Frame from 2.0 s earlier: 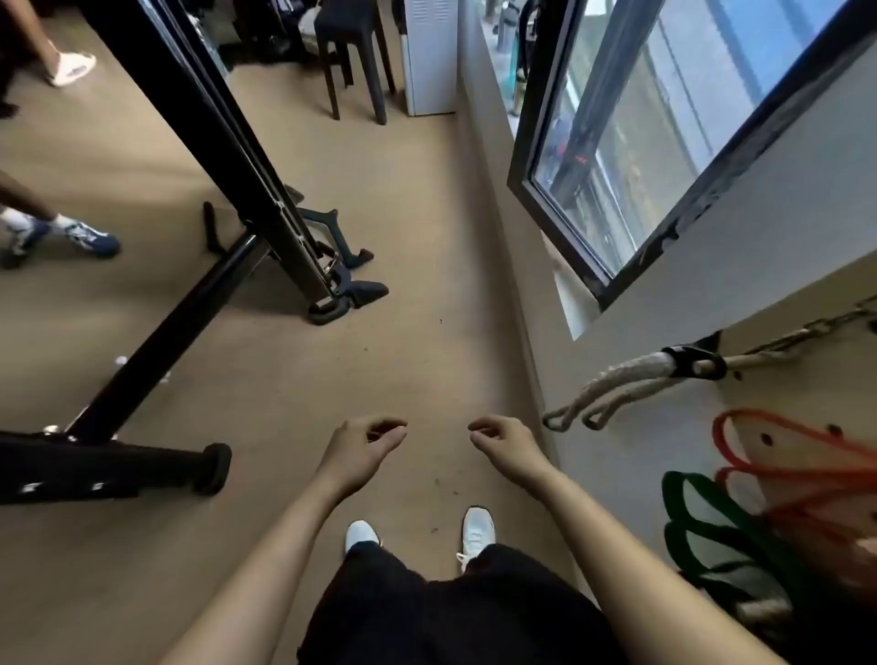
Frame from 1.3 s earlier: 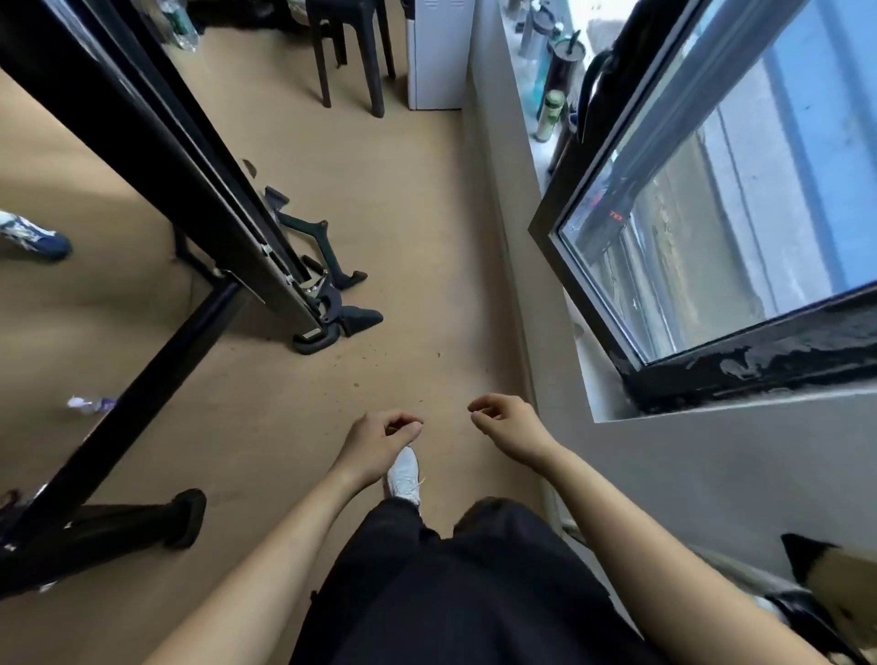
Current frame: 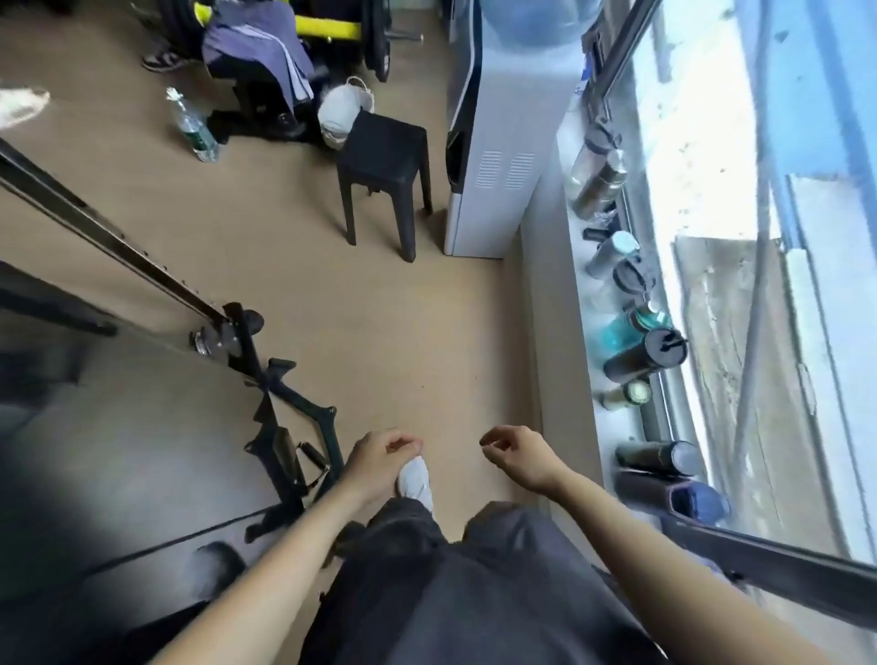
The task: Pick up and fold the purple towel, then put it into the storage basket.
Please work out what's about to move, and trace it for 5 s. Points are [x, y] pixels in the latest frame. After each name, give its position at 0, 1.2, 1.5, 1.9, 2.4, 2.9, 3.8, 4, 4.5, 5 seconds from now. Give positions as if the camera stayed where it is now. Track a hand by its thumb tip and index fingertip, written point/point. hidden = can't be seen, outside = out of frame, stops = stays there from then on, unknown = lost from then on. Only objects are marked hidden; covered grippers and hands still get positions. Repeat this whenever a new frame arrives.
purple towel: [260, 30] [260, 30] [260, 30] [260, 30] [260, 30] [260, 30] [276, 24] [284, 4] [299, 9] [327, 24]
left hand: [418, 447]/[424, 447] [246, 115]/[247, 109] [204, 38]/[208, 42] outside outside outside outside outside outside outside
right hand: [488, 451]/[483, 451] [319, 94]/[317, 102] [274, 38]/[267, 38] outside/[258, 5] outside outside [284, 3]/[287, 5] outside [362, 2]/[364, 3] outside

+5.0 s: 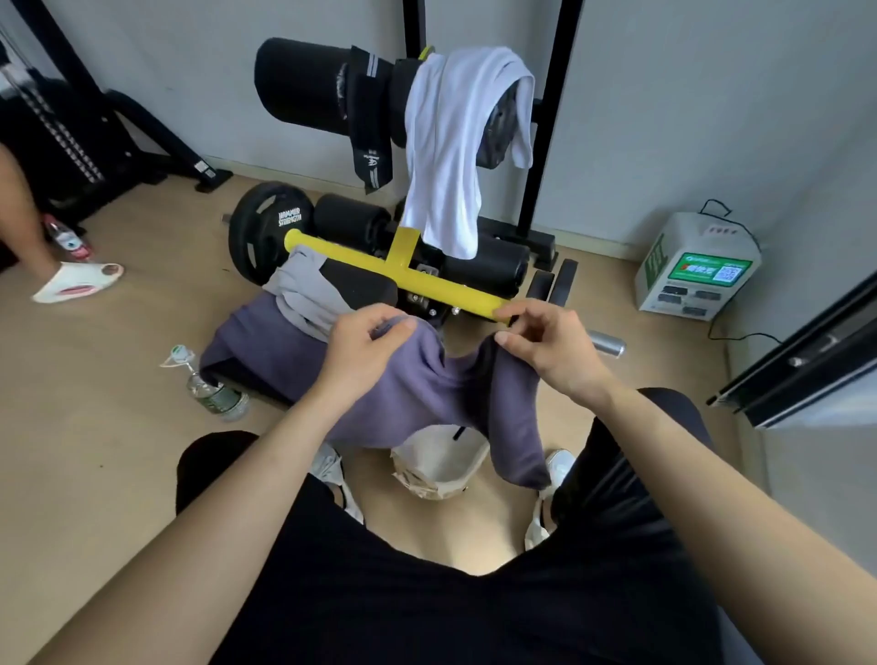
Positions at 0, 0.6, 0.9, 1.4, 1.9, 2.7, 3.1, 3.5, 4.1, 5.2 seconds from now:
purple towel: [438, 391] [446, 432] [456, 408] [447, 419] [442, 410] [431, 425] [417, 412] [420, 403] [437, 389] [445, 413]
left hand: [405, 325]/[409, 327] [435, 412]/[430, 417] [404, 414]/[404, 416] [419, 388]/[423, 388] [421, 387]/[426, 378] [408, 387]/[413, 379] [356, 367]/[363, 359] [331, 365]/[337, 361] [361, 372]/[364, 366] [434, 393]/[434, 382]
right hand: [499, 337]/[497, 321] [476, 378]/[476, 383] [503, 356]/[500, 359] [483, 380]/[469, 369] [450, 375]/[453, 376] [451, 419]/[457, 413] [492, 427]/[490, 424] [508, 383]/[508, 382] [534, 346]/[529, 344] [450, 390]/[450, 385]

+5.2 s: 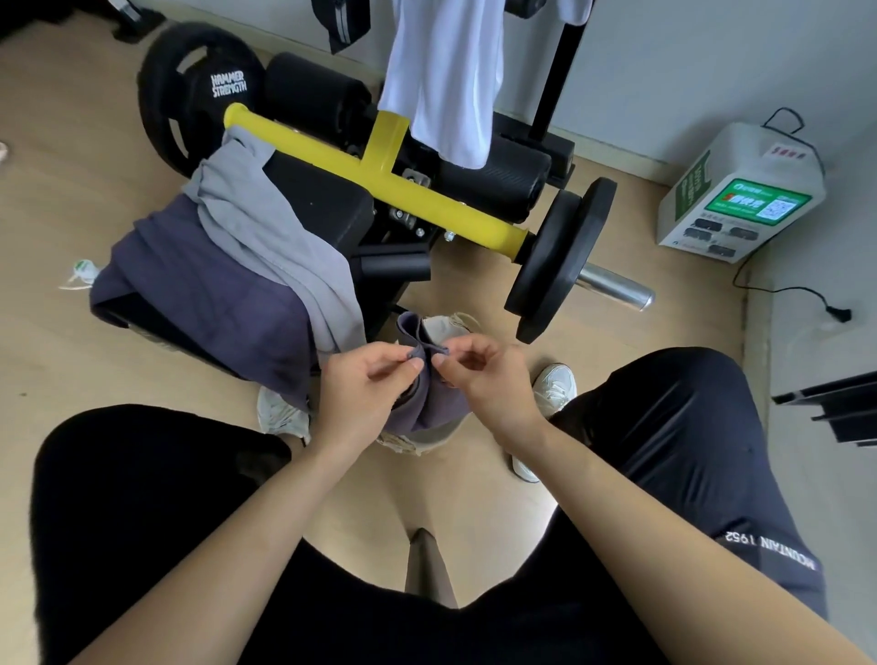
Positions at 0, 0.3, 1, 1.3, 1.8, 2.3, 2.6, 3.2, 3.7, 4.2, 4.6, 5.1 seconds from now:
purple towel: [428, 381] [425, 383] [435, 392] [430, 379] [416, 401] [469, 388] [493, 372] [501, 351] [494, 347] [470, 332] [443, 351] [429, 368]
left hand: [414, 364]/[415, 352] [409, 373]/[429, 357] [400, 392]/[395, 372] [392, 356]/[393, 349] [412, 369]/[411, 353] [422, 406]/[419, 400] [411, 428]/[413, 426] [390, 394]/[398, 378] [381, 394]/[390, 372] [361, 339]/[360, 330] [404, 355]/[397, 338] [424, 367]/[416, 356]
right hand: [437, 361]/[438, 356] [421, 383]/[434, 359] [464, 355]/[465, 351] [489, 344]/[492, 338] [425, 364]/[422, 357] [509, 311]/[487, 304] [568, 292]/[555, 294] [618, 288]/[606, 258] [619, 289]/[610, 260] [577, 294]/[579, 276] [473, 350]/[474, 338] [421, 375]/[441, 355]

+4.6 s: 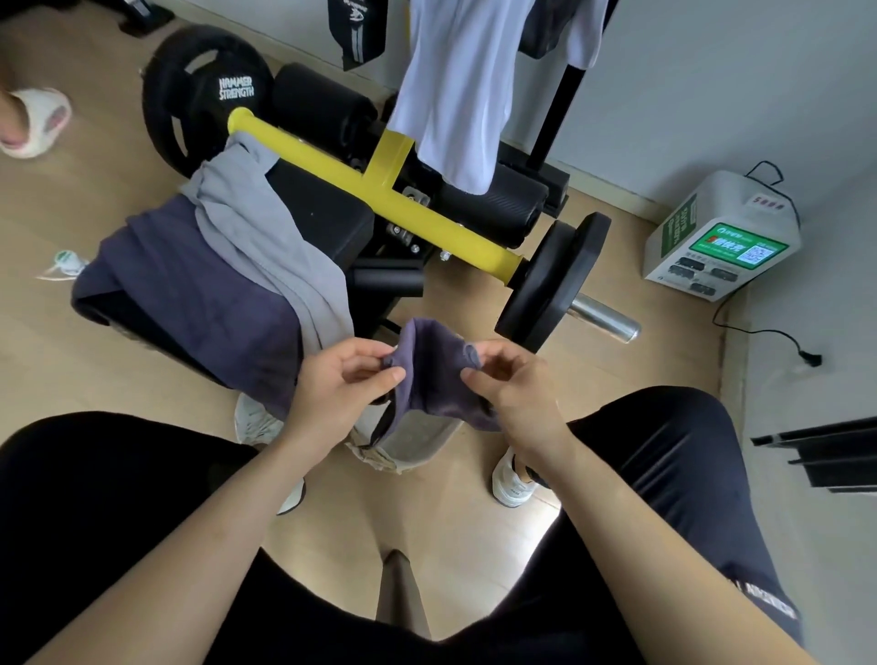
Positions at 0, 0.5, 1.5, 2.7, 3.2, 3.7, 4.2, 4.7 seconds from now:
purple towel: [436, 373] [422, 389] [425, 413] [445, 370] [438, 391] [392, 406] [422, 390] [421, 392]
left hand: [397, 375]/[391, 356] [416, 388]/[410, 377] [391, 400]/[392, 386] [379, 368]/[375, 353] [405, 371]/[400, 323] [380, 353]/[381, 341] [402, 388]/[402, 360] [400, 376]/[405, 346]
right hand: [466, 374]/[467, 362] [413, 396]/[435, 377] [475, 398]/[468, 380] [490, 343]/[495, 335] [451, 378]/[452, 368] [440, 418]/[418, 391] [449, 392]/[441, 356] [451, 388]/[446, 365]

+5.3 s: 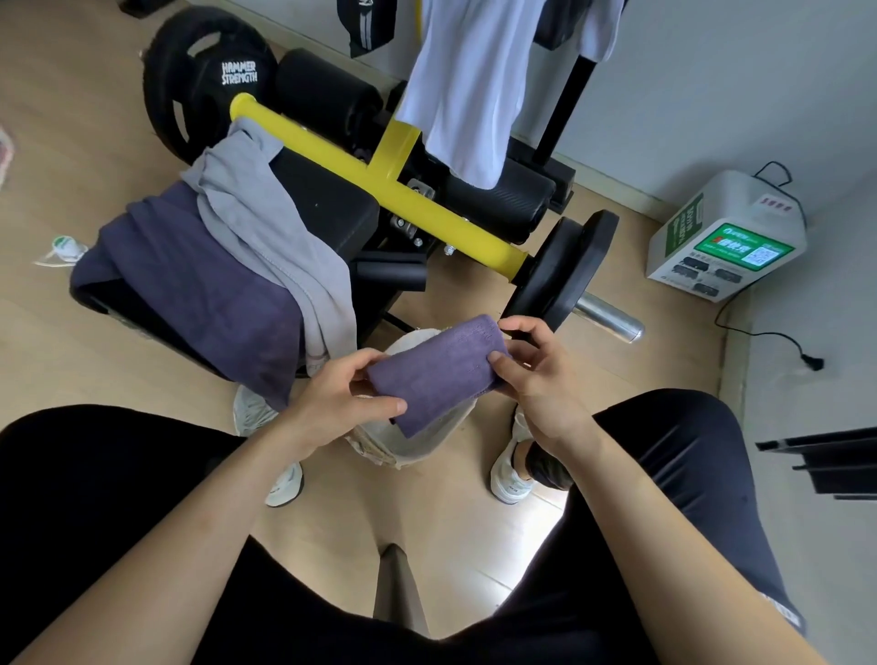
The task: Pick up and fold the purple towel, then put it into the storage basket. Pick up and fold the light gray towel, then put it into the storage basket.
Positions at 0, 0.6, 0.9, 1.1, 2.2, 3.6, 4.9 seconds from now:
purple towel: [437, 373] [423, 359] [425, 347] [431, 360] [437, 366] stops
light gray towel: [274, 233] [274, 233] [274, 233] [274, 233] [274, 233] [274, 233] [363, 253]
left hand: [405, 407]/[403, 372] [401, 363]/[380, 345] [432, 368]/[388, 323] [441, 374]/[401, 326] [447, 387]/[425, 360] [415, 361]/[413, 350] [324, 275]/[305, 250]
right hand: [489, 357]/[497, 329] [456, 382]/[464, 352] [448, 378]/[464, 355] [442, 387]/[458, 367] [477, 390]/[465, 354] [457, 347]/[457, 343] [403, 261]/[407, 237]

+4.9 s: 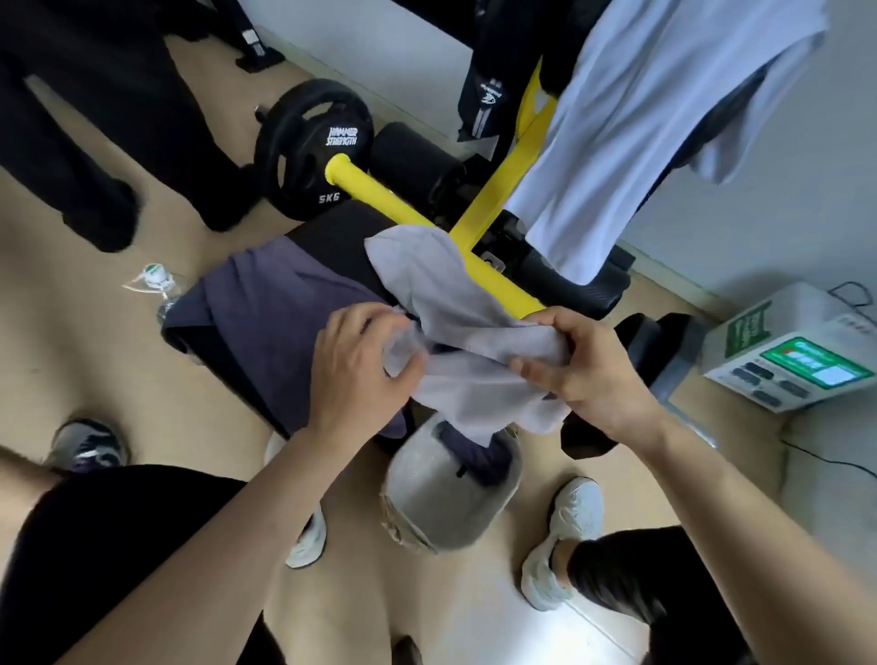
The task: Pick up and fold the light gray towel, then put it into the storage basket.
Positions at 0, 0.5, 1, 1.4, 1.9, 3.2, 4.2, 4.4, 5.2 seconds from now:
light gray towel: [466, 343] [519, 479] [471, 495] [478, 494] [476, 460] [495, 455] [519, 457] [524, 452] [529, 460]
left hand: [419, 357]/[403, 328] [530, 427]/[527, 419] [527, 458]/[522, 474] [506, 448]/[486, 461] [466, 401]/[465, 422] [460, 401]/[461, 422] [476, 444]/[476, 443] [492, 441]/[493, 440] [472, 451]/[474, 448]
right hand: [509, 360]/[516, 336] [572, 422]/[570, 421] [505, 479]/[517, 471] [519, 467]/[510, 462] [546, 460]/[539, 453] [582, 426]/[576, 416] [596, 429]/[599, 434] [592, 434]/[596, 425] [588, 427]/[588, 430]

